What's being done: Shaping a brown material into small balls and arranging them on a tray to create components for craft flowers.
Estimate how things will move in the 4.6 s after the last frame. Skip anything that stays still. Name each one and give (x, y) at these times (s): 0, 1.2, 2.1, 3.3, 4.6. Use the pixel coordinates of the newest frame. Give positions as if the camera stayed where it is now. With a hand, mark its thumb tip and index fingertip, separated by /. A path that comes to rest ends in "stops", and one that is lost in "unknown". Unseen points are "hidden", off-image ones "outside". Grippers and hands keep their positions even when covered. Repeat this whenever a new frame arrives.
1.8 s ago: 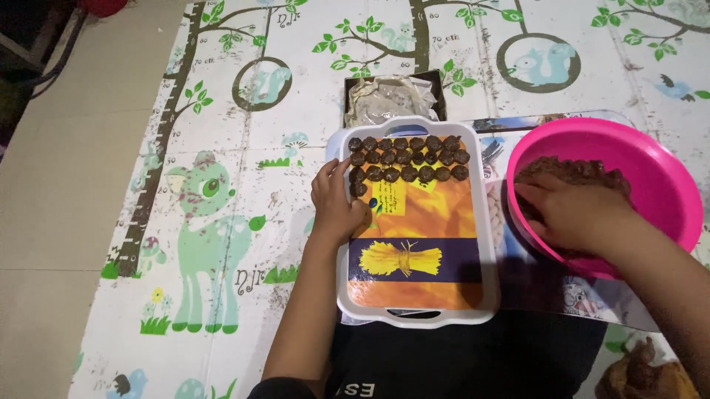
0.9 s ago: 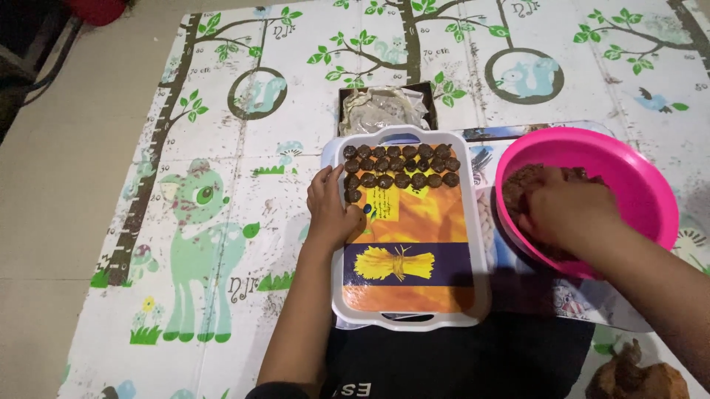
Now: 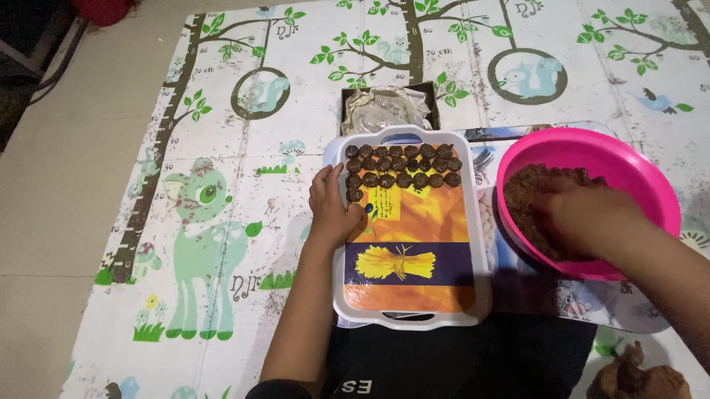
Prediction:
left hand: (355, 210)/(340, 166) (368, 210)/(372, 175) (388, 204)/(386, 190) (393, 206)/(393, 199) (395, 212)/(394, 204)
right hand: (547, 223)/(535, 211) (543, 223)/(530, 193) (396, 215)/(399, 181) (396, 213)/(401, 208) (396, 217)/(396, 192)

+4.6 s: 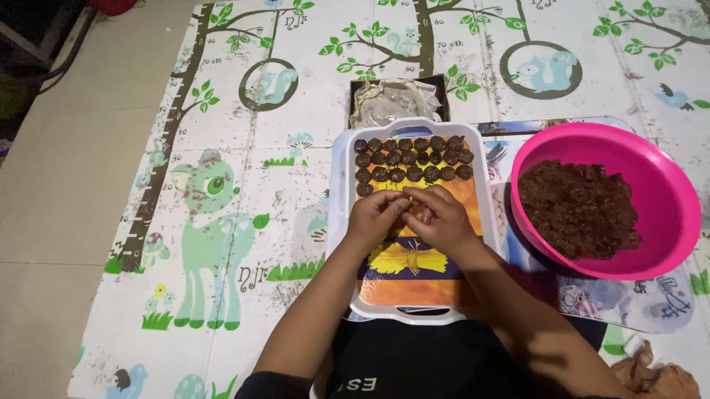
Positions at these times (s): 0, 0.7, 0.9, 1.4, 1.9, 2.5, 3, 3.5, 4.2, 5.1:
left hand: (406, 207)/(406, 199) (402, 200)/(407, 192) (396, 199)/(403, 187) (403, 203)/(403, 187) (400, 200)/(406, 185) (404, 200)/(409, 194) (400, 198)/(404, 183) (406, 202)/(408, 194) stops
right hand: (408, 212)/(408, 186) (414, 204)/(410, 191) (419, 204)/(418, 182) (426, 195)/(427, 188) (418, 203)/(420, 182) (414, 205)/(415, 192) (421, 199)/(420, 189) (419, 199)/(414, 186) (421, 204)/(417, 195) (417, 207)/(417, 188)

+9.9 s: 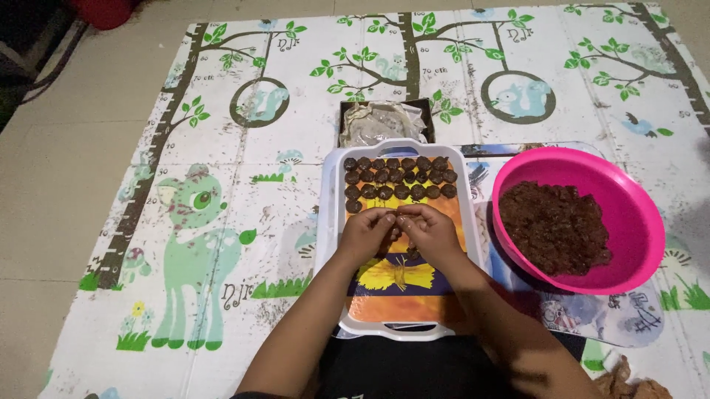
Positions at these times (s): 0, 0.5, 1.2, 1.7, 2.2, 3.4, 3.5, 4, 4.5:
left hand: (391, 217)/(396, 214) (392, 219)/(396, 213) (392, 216)/(396, 214) (385, 215)/(389, 204) (385, 213)/(386, 200) (385, 213)/(386, 198) (386, 212)/(385, 198) (389, 215)/(390, 201) (390, 212)/(392, 209)
right hand: (404, 221)/(400, 210) (403, 222)/(401, 213) (403, 224)/(401, 211) (404, 218)/(403, 208) (408, 212)/(405, 202) (406, 218)/(408, 196) (407, 217)/(406, 202) (405, 216)/(404, 206) (400, 219)/(396, 208)

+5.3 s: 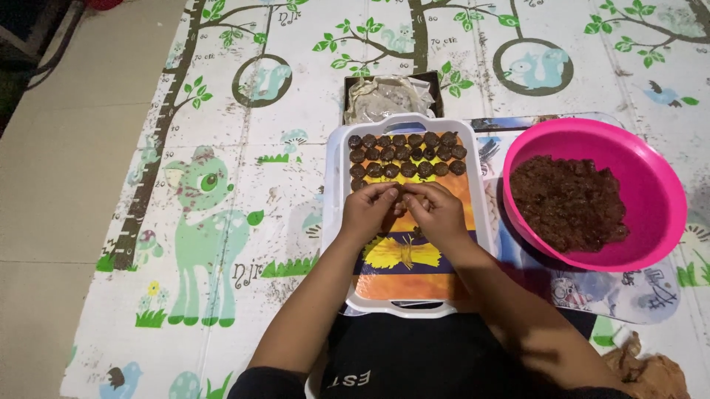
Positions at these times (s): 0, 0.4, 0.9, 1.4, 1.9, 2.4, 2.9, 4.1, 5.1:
brown dough ball: (401, 195) (400, 196) (401, 196) (397, 195) (397, 194) (397, 191) (401, 186) (373, 184) (374, 186)
left hand: (396, 192)/(396, 187) (394, 192)/(395, 188) (395, 194)/(397, 187) (395, 195)/(389, 178) (390, 192)/(389, 176) (385, 188)/(382, 173) (357, 177)/(353, 166) (328, 190)/(340, 175) (334, 181)/(326, 160)
right hand: (410, 197)/(405, 184) (402, 203)/(403, 182) (404, 201)/(405, 183) (405, 201)/(404, 186) (405, 199)/(402, 183) (404, 201)/(401, 184) (403, 205)/(403, 178) (373, 210)/(374, 181) (372, 216)/(378, 187)

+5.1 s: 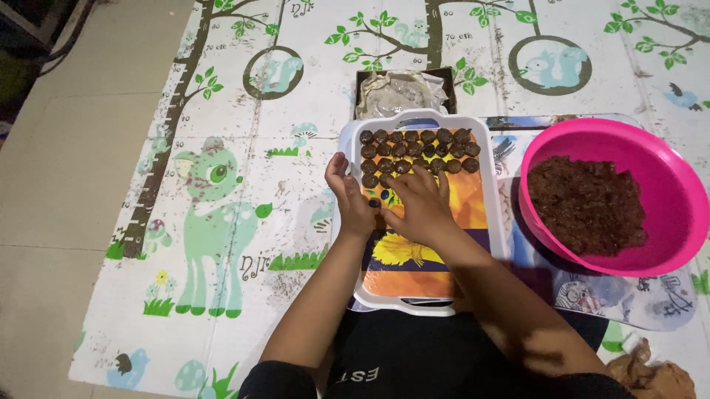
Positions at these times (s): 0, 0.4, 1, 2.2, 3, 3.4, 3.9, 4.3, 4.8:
small brown dough scrap: hidden (430, 233) (430, 236) (419, 195) (415, 194) (421, 190) (423, 194) (420, 196) (418, 198)
left hand: (347, 174)/(339, 152) (350, 175)/(341, 154) (391, 184)/(383, 168) (412, 194)/(412, 183) (410, 189)/(417, 189) (415, 194)/(419, 178) (415, 194)/(416, 184) (414, 192)/(418, 193) (414, 191)/(418, 198)
right hand: (383, 211)/(389, 181) (408, 196)/(414, 174) (428, 246)/(432, 232) (424, 196)/(421, 183) (422, 200)/(419, 183) (428, 196)/(426, 184) (429, 196)/(430, 177) (426, 197)/(426, 185) (421, 199)/(423, 179)

